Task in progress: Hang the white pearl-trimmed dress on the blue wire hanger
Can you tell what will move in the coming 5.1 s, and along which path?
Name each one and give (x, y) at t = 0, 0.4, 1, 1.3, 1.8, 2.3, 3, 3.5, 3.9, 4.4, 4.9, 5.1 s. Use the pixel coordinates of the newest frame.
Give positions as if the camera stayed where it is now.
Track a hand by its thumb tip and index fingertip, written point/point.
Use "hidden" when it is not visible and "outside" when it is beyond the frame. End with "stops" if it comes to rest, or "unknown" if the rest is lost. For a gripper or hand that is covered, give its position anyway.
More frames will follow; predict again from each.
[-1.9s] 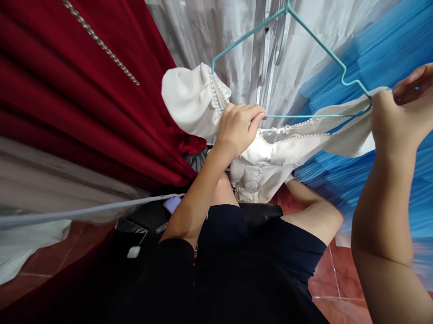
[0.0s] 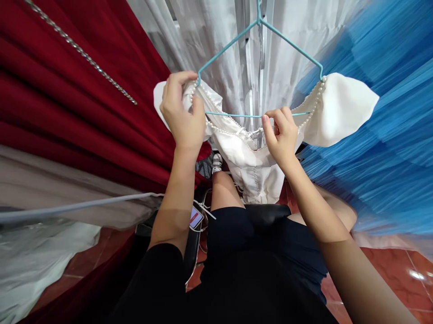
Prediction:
white pearl-trimmed dress: (252, 160) (247, 154) (252, 164) (257, 164) (258, 164) (261, 164) (257, 165) (258, 165) (260, 165) (261, 164) stops
left hand: (195, 92)/(195, 76) (146, 85)/(146, 66) (220, 123)/(223, 117) (234, 116)/(236, 118) (235, 121)/(237, 122) (236, 121)/(238, 122) (236, 126)/(238, 127) (236, 125)/(238, 125) (236, 126)/(239, 126) (236, 122)/(239, 123) (234, 122)/(237, 123) (233, 122)/(235, 123)
right hand: (265, 116)/(263, 120) (265, 116)/(264, 120) (260, 116)/(260, 122) (263, 118)/(261, 121) (299, 102)/(316, 82) (300, 106)/(305, 93) (252, 129)/(254, 121) (244, 140)/(251, 131) (245, 137)/(252, 134) (295, 100)/(306, 86) (320, 87)/(314, 75) (325, 82)/(315, 78)

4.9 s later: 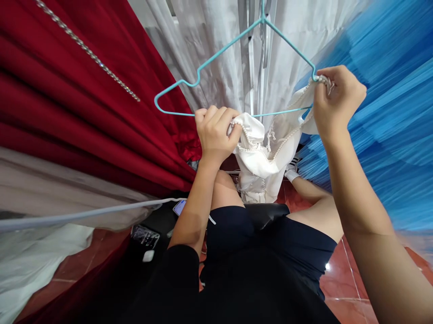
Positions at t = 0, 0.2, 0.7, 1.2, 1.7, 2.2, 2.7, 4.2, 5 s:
white pearl-trimmed dress: (264, 164) (265, 162) (266, 160) (267, 166) (255, 162) (243, 165) (250, 169) hidden (262, 162)
blue wire hanger: (258, 74) (259, 74) (264, 73) stops
left hand: (237, 120)/(239, 122) (236, 121)/(237, 122) (243, 121)/(245, 122) (243, 119)/(249, 117) (225, 128)/(229, 122) (148, 80)/(139, 71) (227, 90)/(226, 81) (255, 112)/(262, 116) (257, 112)/(262, 117)
right hand: (322, 88)/(316, 76) (327, 82)/(317, 78) (354, 96)/(347, 90) (322, 109)/(315, 97) (275, 115)/(275, 121) (274, 116)/(277, 123) (274, 119)/(275, 124) unknown

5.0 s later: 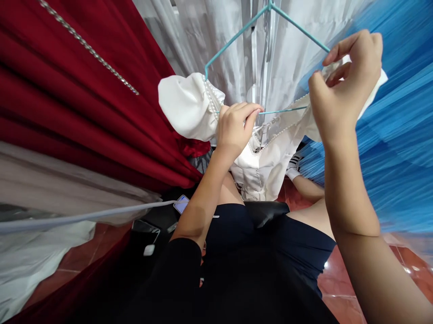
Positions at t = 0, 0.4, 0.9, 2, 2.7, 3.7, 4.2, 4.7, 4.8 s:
white pearl-trimmed dress: (262, 160) (259, 161) (256, 157) (247, 152) (258, 161) (268, 155) (259, 161) (251, 169) (249, 173)
blue wire hanger: (269, 68) (268, 70) (266, 66) (256, 67) (260, 67) (266, 68) stops
left hand: (258, 109)/(264, 114) (256, 114)/(259, 118) (217, 94)/(217, 79) (163, 120)/(167, 111) (238, 120)/(249, 117) (237, 118)/(248, 115) (243, 119)/(252, 115) (218, 131)/(216, 115) (204, 131)/(200, 118)
right hand: (322, 78)/(325, 67) (259, 116)/(255, 114) (261, 114)/(257, 116) (255, 113)/(254, 116) (268, 114)/(264, 108) (377, 104)/(385, 87) (288, 116)/(279, 107) (276, 116)/(279, 117) (275, 114)/(279, 117)

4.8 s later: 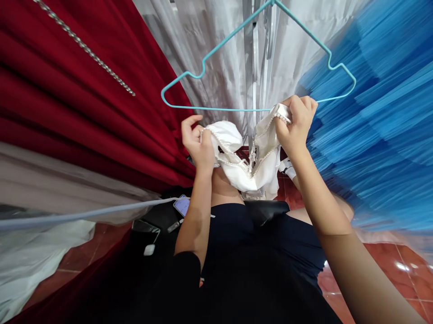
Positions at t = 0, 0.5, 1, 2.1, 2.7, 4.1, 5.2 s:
white pearl-trimmed dress: (249, 173) (236, 163) (240, 164) (251, 168) (265, 150) (267, 150) (265, 157)
left hand: (204, 131)/(200, 118) (141, 83)/(144, 58) (170, 58)/(184, 36) (261, 115)/(266, 116) (259, 114)/(266, 119) stops
right hand: (275, 113)/(279, 116) (273, 114)/(277, 117) (271, 117)/(274, 118) (277, 125)/(275, 112) (378, 94)/(381, 84) (368, 72)/(367, 57) (323, 98)/(316, 88)

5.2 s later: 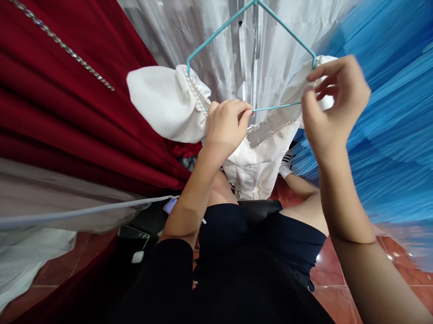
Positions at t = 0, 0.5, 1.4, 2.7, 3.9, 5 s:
white pearl-trimmed dress: (256, 157) (252, 159) (246, 151) (243, 159) (251, 160) (248, 157)
left hand: (249, 111)/(255, 116) (247, 113)/(255, 117) (187, 95)/(183, 69) (197, 130)/(201, 120) (231, 126)/(244, 115) (236, 126)/(247, 117)
right hand: (310, 98)/(303, 88) (256, 99)/(250, 100) (258, 102)/(258, 114) (256, 102)/(259, 113) (314, 86)/(309, 64) (273, 117)/(264, 114)

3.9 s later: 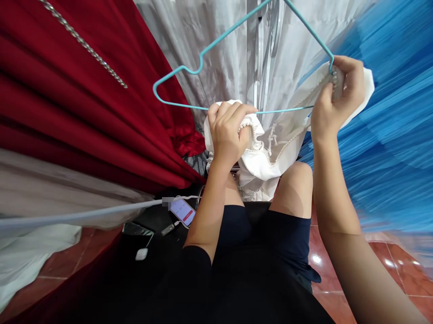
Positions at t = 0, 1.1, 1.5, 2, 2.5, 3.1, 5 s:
white pearl-trimmed dress: (261, 162) (259, 159) (260, 158) (250, 169) (247, 164) (252, 165) (267, 158)
blue wire hanger: (268, 61) (270, 63) (273, 66) (277, 64) (276, 62) (275, 62) (280, 63)
left hand: (242, 126)/(257, 115) (247, 126)/(259, 117) (251, 129)/(263, 116) (205, 112)/(192, 100) (153, 72)/(146, 35) (207, 73)/(208, 51) (260, 116)/(276, 115)
right hand: (332, 86)/(330, 62) (287, 117)/(278, 114) (285, 122)/(278, 118) (288, 116)/(283, 114) (286, 116)/(281, 115) (286, 119)/(280, 117) (373, 49)/outside

